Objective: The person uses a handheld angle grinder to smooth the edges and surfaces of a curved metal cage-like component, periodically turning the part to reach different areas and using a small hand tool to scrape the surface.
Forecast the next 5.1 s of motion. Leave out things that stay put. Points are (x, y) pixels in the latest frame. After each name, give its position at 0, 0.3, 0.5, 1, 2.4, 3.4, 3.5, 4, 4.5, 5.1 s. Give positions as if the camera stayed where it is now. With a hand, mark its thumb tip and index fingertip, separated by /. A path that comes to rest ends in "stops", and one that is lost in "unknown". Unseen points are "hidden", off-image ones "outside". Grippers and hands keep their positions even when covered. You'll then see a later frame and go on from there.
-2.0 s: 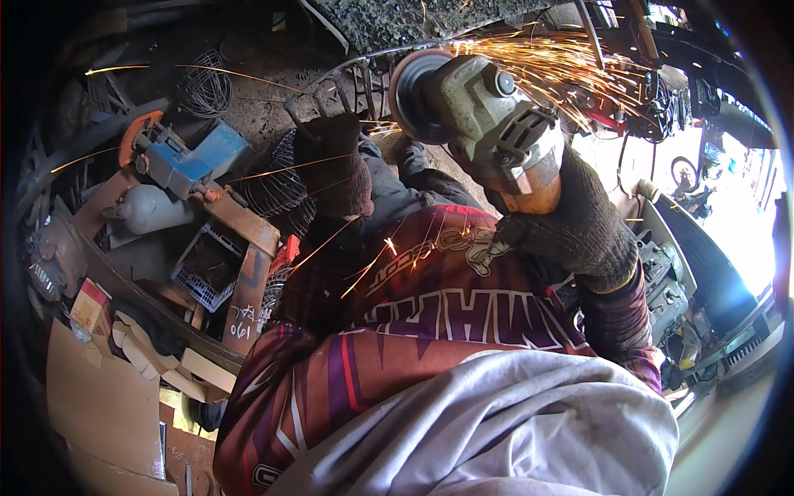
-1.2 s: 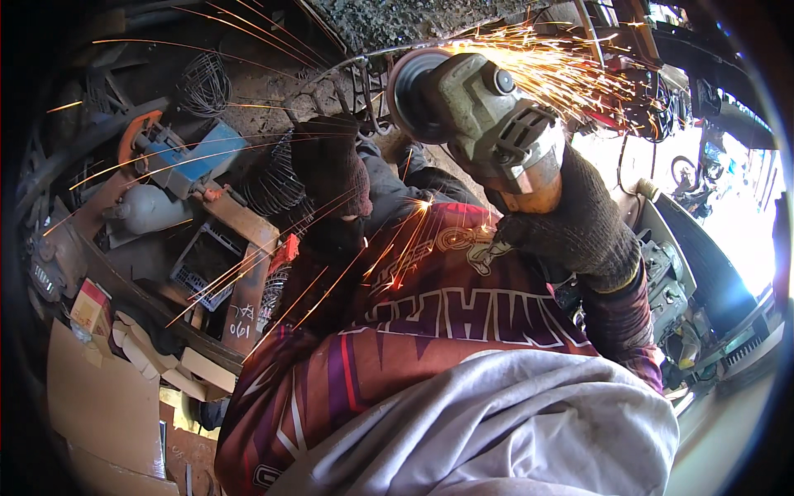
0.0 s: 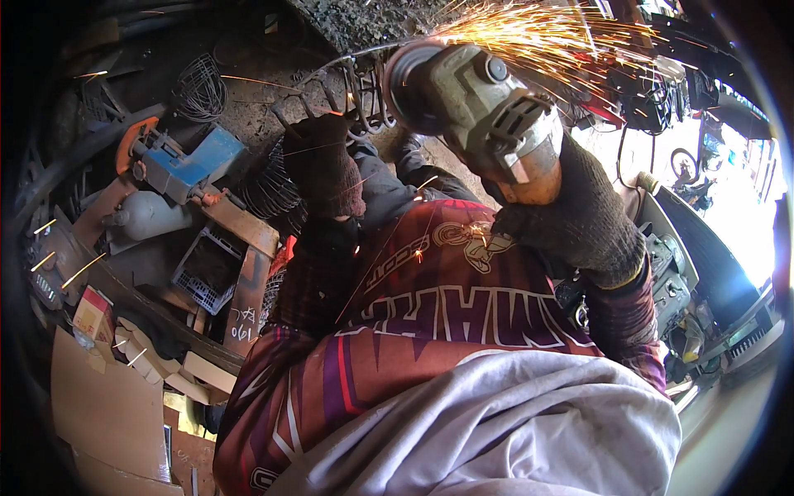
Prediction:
grey and orange angle grinder: (481, 113) (479, 112) (477, 112) (479, 116) hidden (484, 107) (490, 97) (495, 103) (508, 91) (486, 99)
left hand: (331, 135)/(335, 120) (341, 133)/(339, 121) (339, 131)/(333, 119) (339, 125)/(334, 115) (341, 129)/(345, 118) (340, 131)/(344, 119) (343, 128)/(342, 119) (349, 120)/(334, 120) (340, 112)/(326, 120) (337, 104)/(328, 112)

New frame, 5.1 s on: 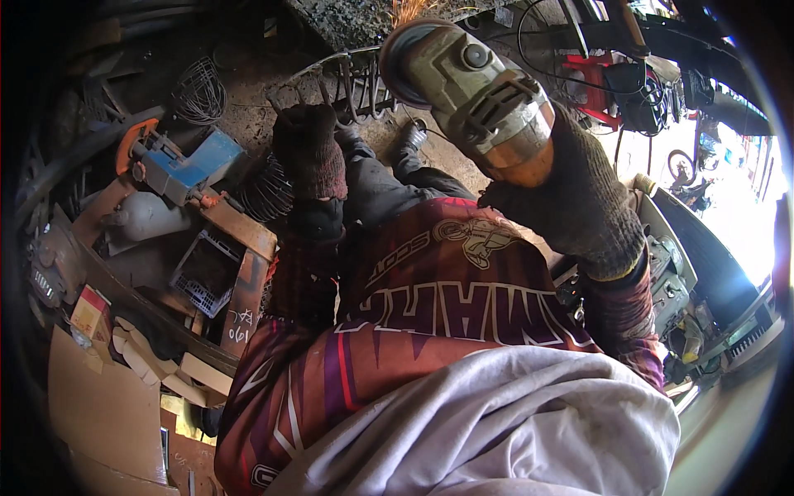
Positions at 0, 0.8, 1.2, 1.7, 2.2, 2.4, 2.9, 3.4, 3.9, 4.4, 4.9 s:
grey and orange angle grinder: (473, 95) (472, 108) (479, 88) (482, 79) (496, 83) (479, 84) (482, 90) (467, 94) (435, 82) (410, 79) (441, 84)
curved metal bar cage: (352, 84) (350, 86) (345, 87) (350, 83) (334, 90) (332, 87) (333, 86) (328, 86) (327, 87) (322, 91) (334, 97)
left hand: (328, 109)/(320, 118) (321, 128)/(313, 114) (321, 115)/(312, 123) (316, 117)/(314, 122) (300, 111)/(291, 124) (299, 120)/(293, 112) (295, 117)/(297, 111) (294, 120)/(295, 110) (297, 115)/(297, 109) (323, 108)/(298, 119) (339, 114)/(309, 128)
right hand: (502, 177)/(502, 98) (493, 200)/(501, 101) (495, 172)/(493, 92) (491, 134)/(489, 66) (462, 95)/(460, 49) (459, 96)/(455, 52) (457, 109)/(452, 67) (487, 192)/(498, 88) (469, 194)/(465, 79) (458, 190)/(453, 68) (474, 195)/(472, 81)

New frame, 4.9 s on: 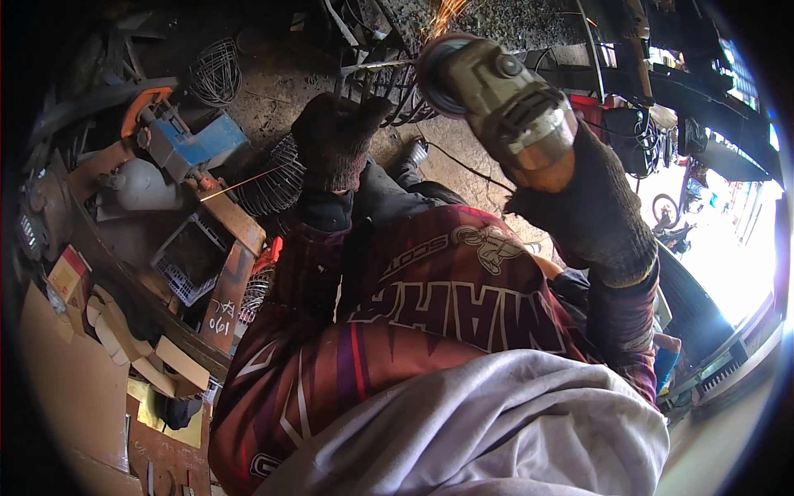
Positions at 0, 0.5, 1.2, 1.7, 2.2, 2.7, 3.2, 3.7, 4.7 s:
grey and orange angle grinder: (505, 104) (519, 119) (537, 137) (540, 146) (547, 137) (545, 140) (538, 138) (527, 126) (523, 129)
curved metal bar cage: (388, 92) (393, 91) (390, 91) (400, 94) (406, 92) (404, 92) (408, 90) (400, 98) (397, 99)
left hand: (391, 109)/(355, 114) (373, 98)/(349, 106) (359, 98)/(341, 105) (352, 126)/(350, 115) (369, 127)/(368, 113) (359, 126)/(360, 106) (359, 126)/(365, 105) (358, 125)/(366, 120) (360, 130)/(366, 115)
right hand: (512, 198)/(529, 108) (516, 202)/(529, 120) (518, 208)/(535, 133) (535, 231)/(546, 168) (545, 210)/(545, 166) (545, 213)/(548, 163) (541, 218)/(545, 158) (528, 215)/(533, 148) (528, 219)/(531, 144)

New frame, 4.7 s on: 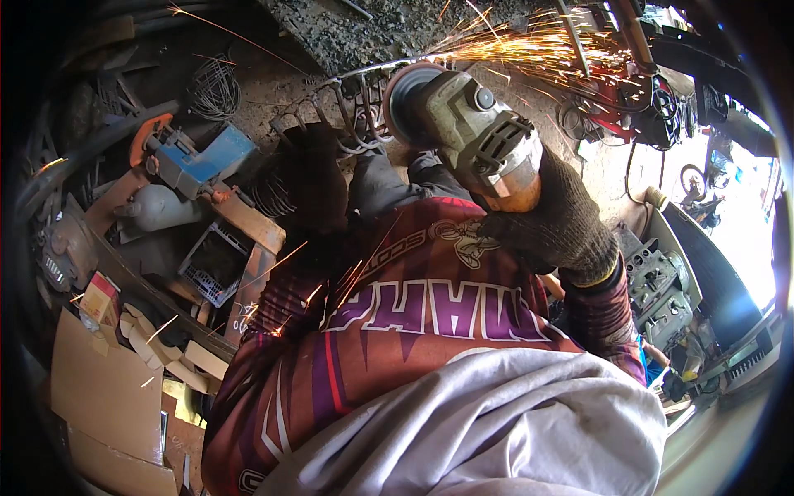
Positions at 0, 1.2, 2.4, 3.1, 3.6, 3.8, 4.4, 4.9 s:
right hand: (485, 233)/(490, 141) (486, 223)/(496, 130) (487, 217)/(496, 124) (488, 222)/(496, 134) (492, 220)/(497, 129) (488, 226)/(492, 133) (493, 220)/(498, 133) (486, 216)/(492, 129)

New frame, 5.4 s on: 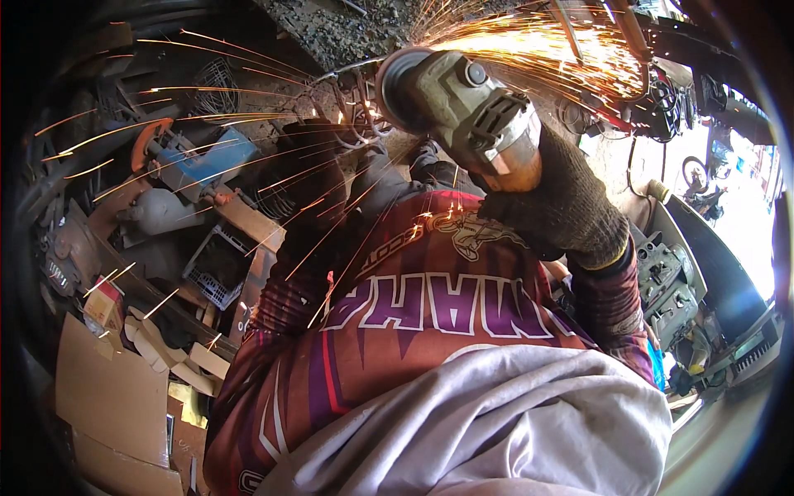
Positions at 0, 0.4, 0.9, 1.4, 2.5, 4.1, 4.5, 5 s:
grey and orange angle grinder: (468, 110) (476, 108) (466, 117) (513, 116) (497, 109) (604, 151) (579, 141) (580, 131)
curved metal bar cage: (352, 104) (356, 101) (351, 105) (364, 97) (352, 96) (380, 178) (316, 109) (283, 99)
left hand: (329, 141)/(324, 128) (322, 139)/(319, 127) (324, 142)/(318, 129) (327, 142)/(322, 129) (316, 120)/(318, 120) (254, 362)/(152, 262) (182, 159)/(143, 131) (176, 132)/(146, 131)
right hand: (488, 211)/(490, 123) (491, 212)/(492, 120) (489, 216)/(488, 122) (477, 141)/(486, 97) (507, 209)/(516, 131) (595, 242)/(589, 158) (572, 239)/(571, 138) (581, 235)/(584, 130)

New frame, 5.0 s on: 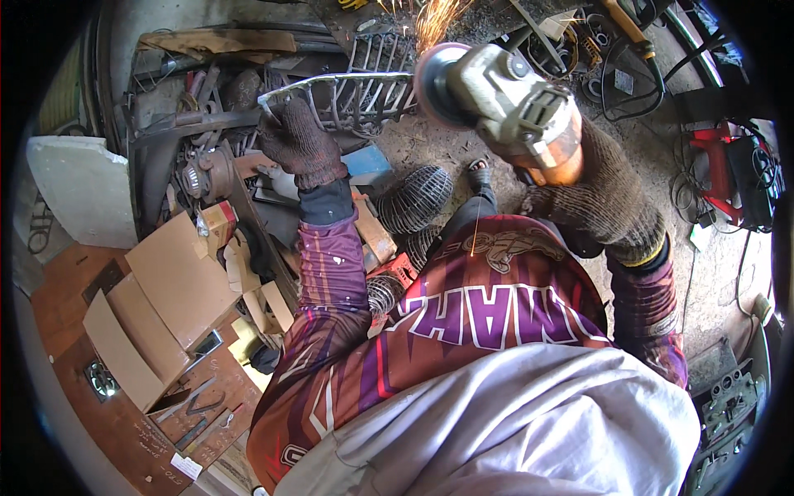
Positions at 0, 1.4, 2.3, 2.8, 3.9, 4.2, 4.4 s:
grey and orange angle grinder: (509, 102) (473, 98) (455, 98) (511, 104) (497, 131) stops
curved metal bar cage: (347, 102) (339, 94) (332, 73) (343, 74) (372, 67) (377, 71) (380, 76)
left hand: (285, 102)/(277, 101) (292, 91)/(279, 91) (291, 77)/(281, 71) (271, 79)/(274, 75) (335, 55)/(304, 67) (352, 62)/(315, 73) (374, 71)/(329, 88)
right hand: (531, 206)/(536, 110) (513, 205)/(509, 99) (488, 194)/(499, 91) (514, 195)/(538, 120) (510, 217)/(530, 131) (519, 218)/(534, 128) (520, 218)/(534, 126)

